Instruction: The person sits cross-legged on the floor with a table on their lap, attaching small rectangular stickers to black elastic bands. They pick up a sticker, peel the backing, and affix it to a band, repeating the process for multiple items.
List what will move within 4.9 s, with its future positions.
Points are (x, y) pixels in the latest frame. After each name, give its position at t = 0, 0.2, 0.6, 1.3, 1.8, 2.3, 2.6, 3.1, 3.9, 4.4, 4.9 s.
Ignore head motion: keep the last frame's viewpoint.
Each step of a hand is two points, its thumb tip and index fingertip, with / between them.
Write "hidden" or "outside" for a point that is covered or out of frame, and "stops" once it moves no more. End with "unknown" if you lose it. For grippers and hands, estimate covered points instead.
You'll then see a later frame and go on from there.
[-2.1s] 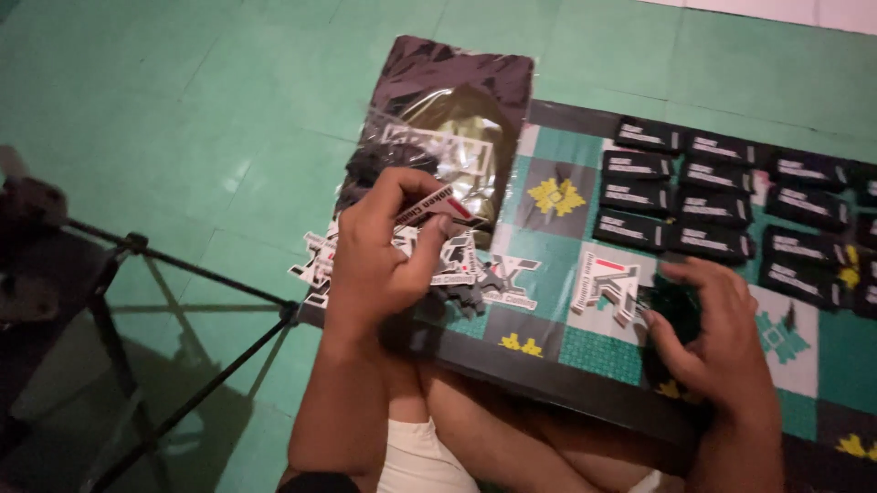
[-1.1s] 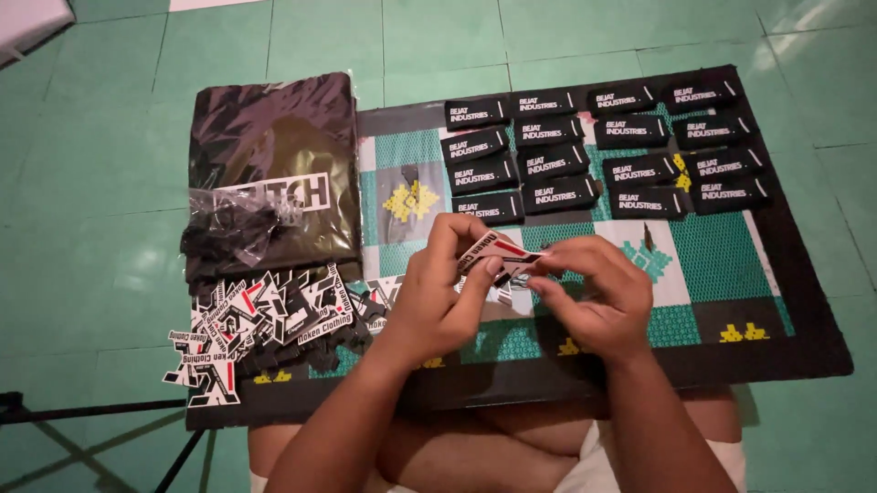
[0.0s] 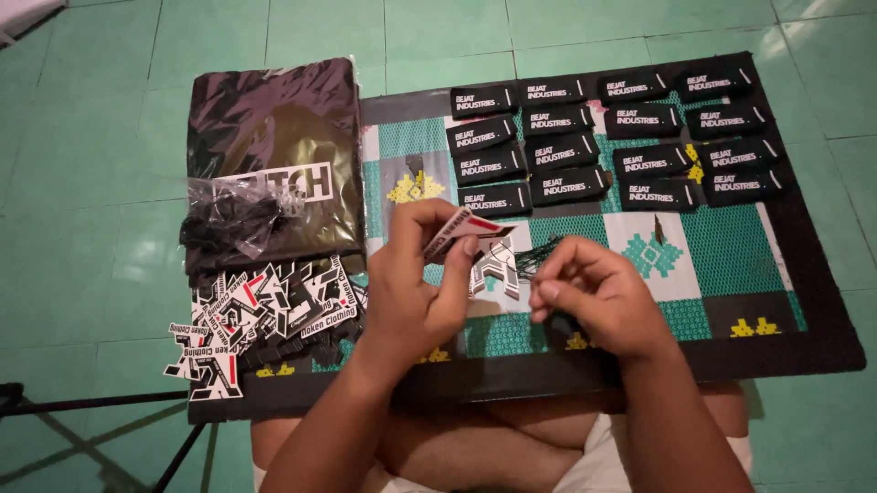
white, black and red hang tag with string: (466, 233) (466, 236) (481, 253) (487, 258) (484, 268) (484, 268) (484, 268) (484, 268) (484, 268) (484, 268) hidden
left hand: (465, 238)/(455, 216) (465, 237)/(466, 193) (487, 250)/(478, 227) (480, 258)/(473, 232) (442, 274)/(454, 221) (440, 296)/(460, 220) (457, 316)/(463, 213) (466, 311)/(470, 218) (470, 311)/(477, 230) (475, 316)/(477, 251) (466, 307)/(479, 250)
right hand: (544, 289)/(545, 279) (558, 258)/(561, 252) (567, 241)/(572, 240) (570, 242)/(569, 242) (544, 272)/(551, 229) (519, 319)/(510, 247) (514, 312)/(519, 251) (507, 313)/(514, 253) (508, 306)/(509, 256) (507, 306)/(508, 261) (501, 308)/(514, 271)

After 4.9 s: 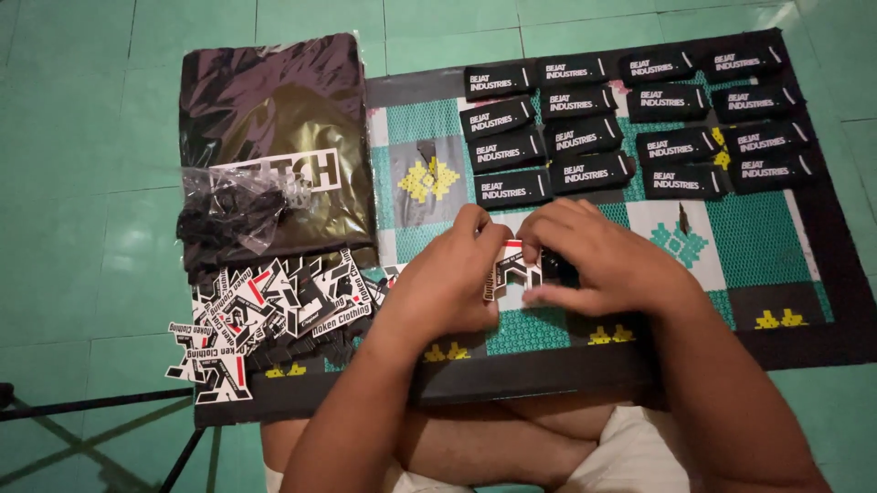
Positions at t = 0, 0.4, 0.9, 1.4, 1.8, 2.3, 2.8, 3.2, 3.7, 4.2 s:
stack of printed hang tags with black strings: (513, 268) (520, 259) (515, 240) (503, 232) (502, 231) (498, 239) (503, 239) (505, 239) (509, 244) (474, 233)
left hand: (486, 302)/(499, 242) (478, 277)/(512, 239) (491, 256)/(504, 231) (484, 246)/(490, 225) (482, 255)/(477, 217) (485, 252)/(491, 218) (484, 248)/(488, 230) (489, 255)/(490, 232) (484, 255)/(488, 241) (445, 242)/(451, 220)
right hand: (523, 303)/(537, 264) (526, 267)/(537, 217) (526, 255)/(547, 225) (509, 248)/(512, 208) (509, 249)/(515, 211) (511, 255)/(507, 222) (506, 263)/(523, 207) (504, 261)/(525, 210) (513, 289)/(516, 228) (518, 257)/(522, 263)

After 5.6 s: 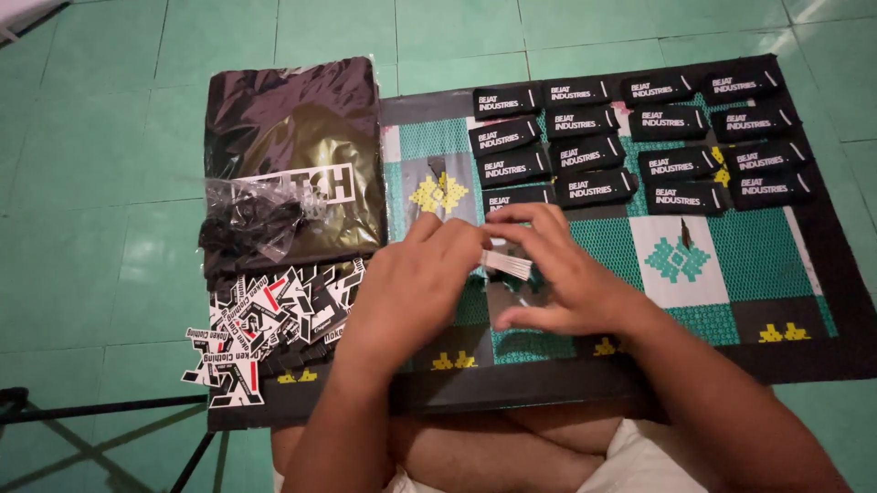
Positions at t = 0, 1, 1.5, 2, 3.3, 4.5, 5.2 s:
stack of printed hang tags with black strings: (504, 263) (456, 253) (448, 247) (445, 243) (517, 247) (518, 271) (519, 272)
left hand: (470, 256)/(469, 260) (432, 250)/(432, 242) (416, 248)/(430, 231) (425, 245)/(434, 228) (530, 275)/(474, 195) (537, 297)/(490, 210) (537, 275)/(509, 215)
right hand: (492, 331)/(482, 232) (511, 275)/(507, 292) (519, 276)/(526, 300) (515, 276)/(515, 305) (514, 268)/(535, 242) (516, 302)/(509, 247) (504, 301)/(512, 242)

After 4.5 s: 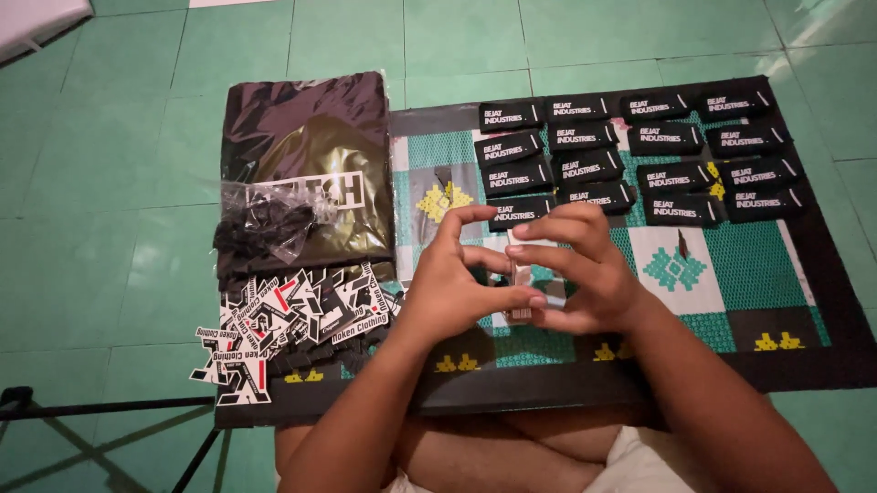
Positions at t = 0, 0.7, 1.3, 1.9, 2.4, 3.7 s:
stack of printed hang tags with black strings: (519, 275) (520, 276) (540, 268) (536, 291) (521, 274) (518, 266)
left hand: (537, 300)/(493, 217) (537, 279)/(511, 223) (534, 284)/(516, 227) (530, 303)/(529, 251) (526, 283)/(500, 217) (507, 256)/(496, 273)
right hand: (517, 305)/(511, 252) (506, 304)/(513, 247) (510, 301)/(535, 235) (544, 354)/(528, 258) (549, 350)/(521, 225) (526, 278)/(517, 223)

